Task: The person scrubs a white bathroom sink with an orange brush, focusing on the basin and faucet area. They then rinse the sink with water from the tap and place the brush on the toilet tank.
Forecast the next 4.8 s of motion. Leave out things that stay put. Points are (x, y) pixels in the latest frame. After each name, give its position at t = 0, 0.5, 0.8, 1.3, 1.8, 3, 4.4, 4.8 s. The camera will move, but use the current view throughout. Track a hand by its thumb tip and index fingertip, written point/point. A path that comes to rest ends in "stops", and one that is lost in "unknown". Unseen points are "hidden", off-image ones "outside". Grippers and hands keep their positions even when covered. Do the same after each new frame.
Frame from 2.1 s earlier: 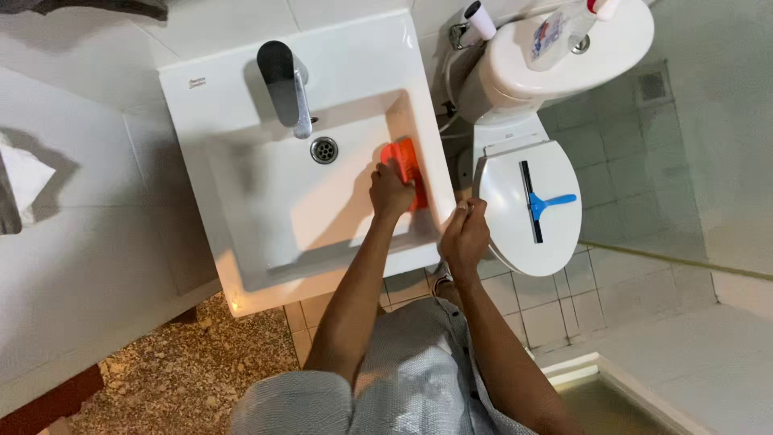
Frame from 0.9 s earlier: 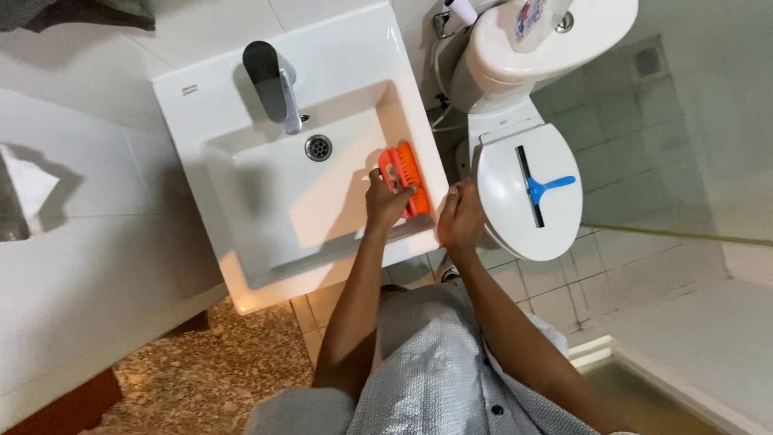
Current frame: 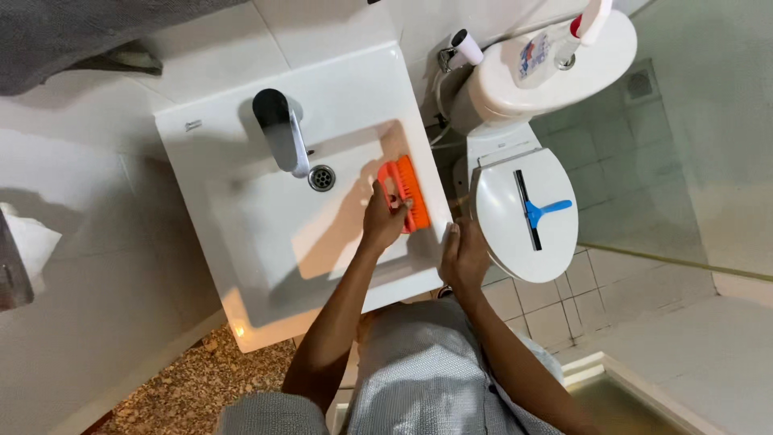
orange scrub brush: (405, 193) (397, 180) (394, 200) (357, 234) (347, 242) (340, 155) (355, 154) (356, 152)
left hand: (413, 194)/(384, 176) (407, 180)/(379, 170) (391, 195)/(370, 186) (350, 249)/(340, 229) (249, 242)/(222, 223) (233, 236)/(197, 201) stops
right hand: (453, 224)/(453, 220) (452, 220)/(454, 214) (452, 228)/(457, 218) (342, 278)/(353, 235) (349, 249)/(360, 246) (346, 146)/(376, 150) (355, 151)/(381, 159) (359, 148)/(384, 154)

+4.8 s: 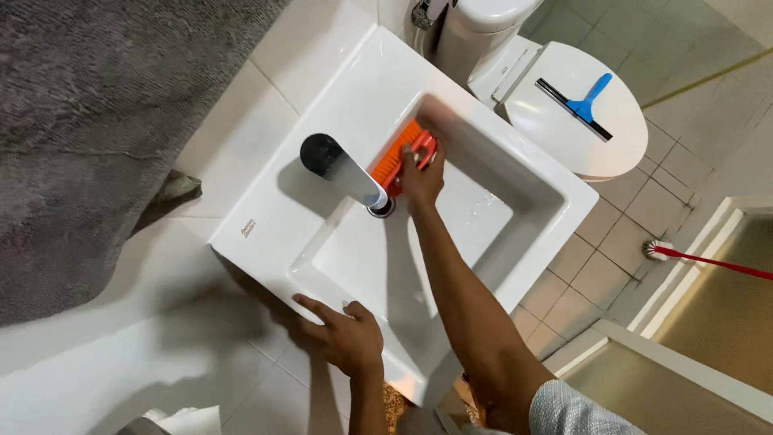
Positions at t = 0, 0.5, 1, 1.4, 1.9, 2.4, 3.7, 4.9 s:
orange scrub brush: (402, 161) (396, 165) (397, 170) (395, 170) (398, 165) (398, 167) (339, 239) (337, 241)
right hand: (405, 153)/(428, 145) (399, 157)/(425, 143) (399, 158)/(426, 142) (397, 157)/(423, 138) (400, 163)/(420, 143) (397, 168)/(413, 162) (333, 241)/(357, 234) (331, 235)/(352, 230)

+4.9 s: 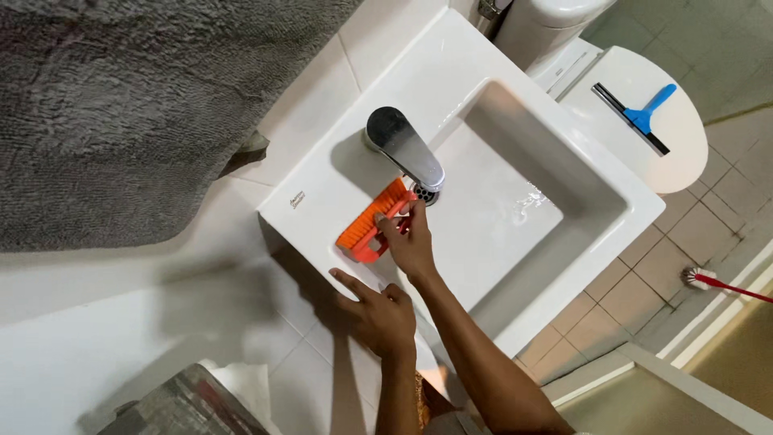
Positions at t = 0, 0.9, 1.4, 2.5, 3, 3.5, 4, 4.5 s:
orange scrub brush: (378, 221) (389, 209) (385, 219) (437, 164) (447, 152) (443, 152) (451, 147) (445, 149)
right hand: (373, 215)/(394, 212) (380, 210)/(398, 205) (381, 214)/(401, 205) (436, 168)/(450, 161) (445, 162)/(465, 151) (435, 175)/(455, 156) (439, 164)/(460, 150) (436, 163)/(459, 144)

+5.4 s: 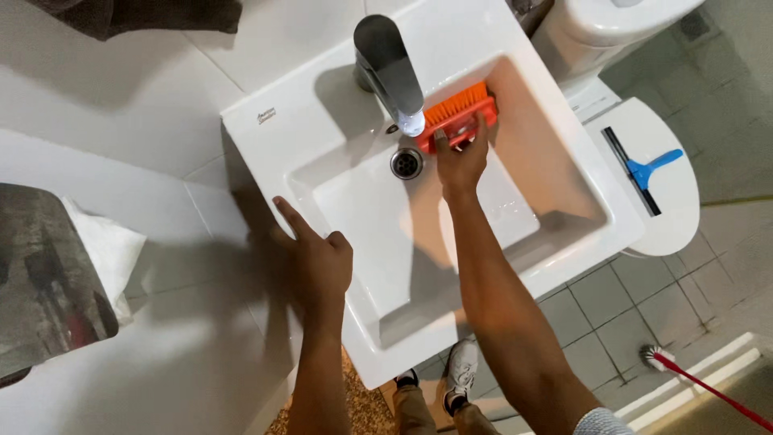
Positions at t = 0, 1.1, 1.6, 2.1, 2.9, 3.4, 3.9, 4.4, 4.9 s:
orange scrub brush: (457, 118) (457, 107) (440, 113) (418, 125) (384, 143) (361, 150) (348, 166) (344, 172) (350, 175)
right hand: (441, 127)/(481, 106) (436, 121)/(482, 94) (419, 123)/(464, 103) (400, 135)/(439, 124) (370, 157)/(377, 159) (343, 172)/(343, 170) (333, 183)/(334, 181) (332, 184)/(334, 188) (344, 175)/(350, 189)

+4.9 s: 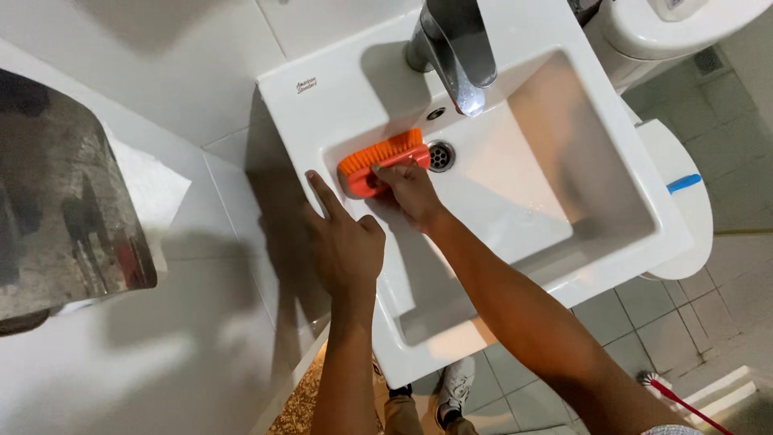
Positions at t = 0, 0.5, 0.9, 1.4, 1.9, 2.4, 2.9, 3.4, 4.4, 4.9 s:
orange scrub brush: (384, 163) (394, 158) (428, 143) (427, 142) (450, 133) (453, 132) (431, 143) (442, 182) (426, 197) (416, 196)
left hand: (357, 226)/(307, 174) (359, 226)/(310, 175) (357, 228)/(308, 174) (360, 231)/(310, 174) (355, 229)/(308, 173) (357, 229)/(308, 175) (359, 233)/(309, 176) (361, 221)/(310, 164) (385, 278)/(327, 269) (396, 303)/(346, 295)
right hand: (378, 162)/(382, 178) (382, 165)/(386, 180) (416, 150)/(431, 157) (413, 146)/(436, 152) (431, 135)/(448, 143) (430, 136)/(449, 140) (415, 162)/(438, 152) (439, 208)/(443, 180) (448, 232)/(417, 201) (429, 223)/(407, 195)

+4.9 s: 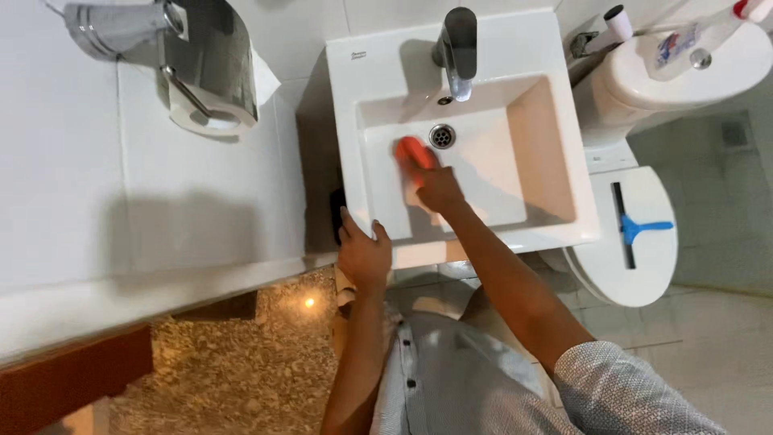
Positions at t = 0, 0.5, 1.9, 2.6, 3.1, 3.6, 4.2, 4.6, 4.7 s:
orange scrub brush: (418, 164) (424, 152) (414, 167) (407, 186) (419, 169) (424, 176) (409, 219) (406, 207) (407, 196)
left hand: (376, 224)/(343, 208) (379, 226)/(344, 211) (378, 226)/(347, 216) (377, 222)/(345, 215) (373, 221)/(346, 214) (360, 221)/(345, 214) stops
right hand: (422, 189)/(412, 162) (419, 185)/(412, 150) (420, 188)/(408, 161) (419, 199)/(402, 184) (427, 190)/(422, 164) (429, 184)/(428, 175) (412, 216)/(405, 213) (411, 206)/(409, 207) (409, 195)/(404, 193)

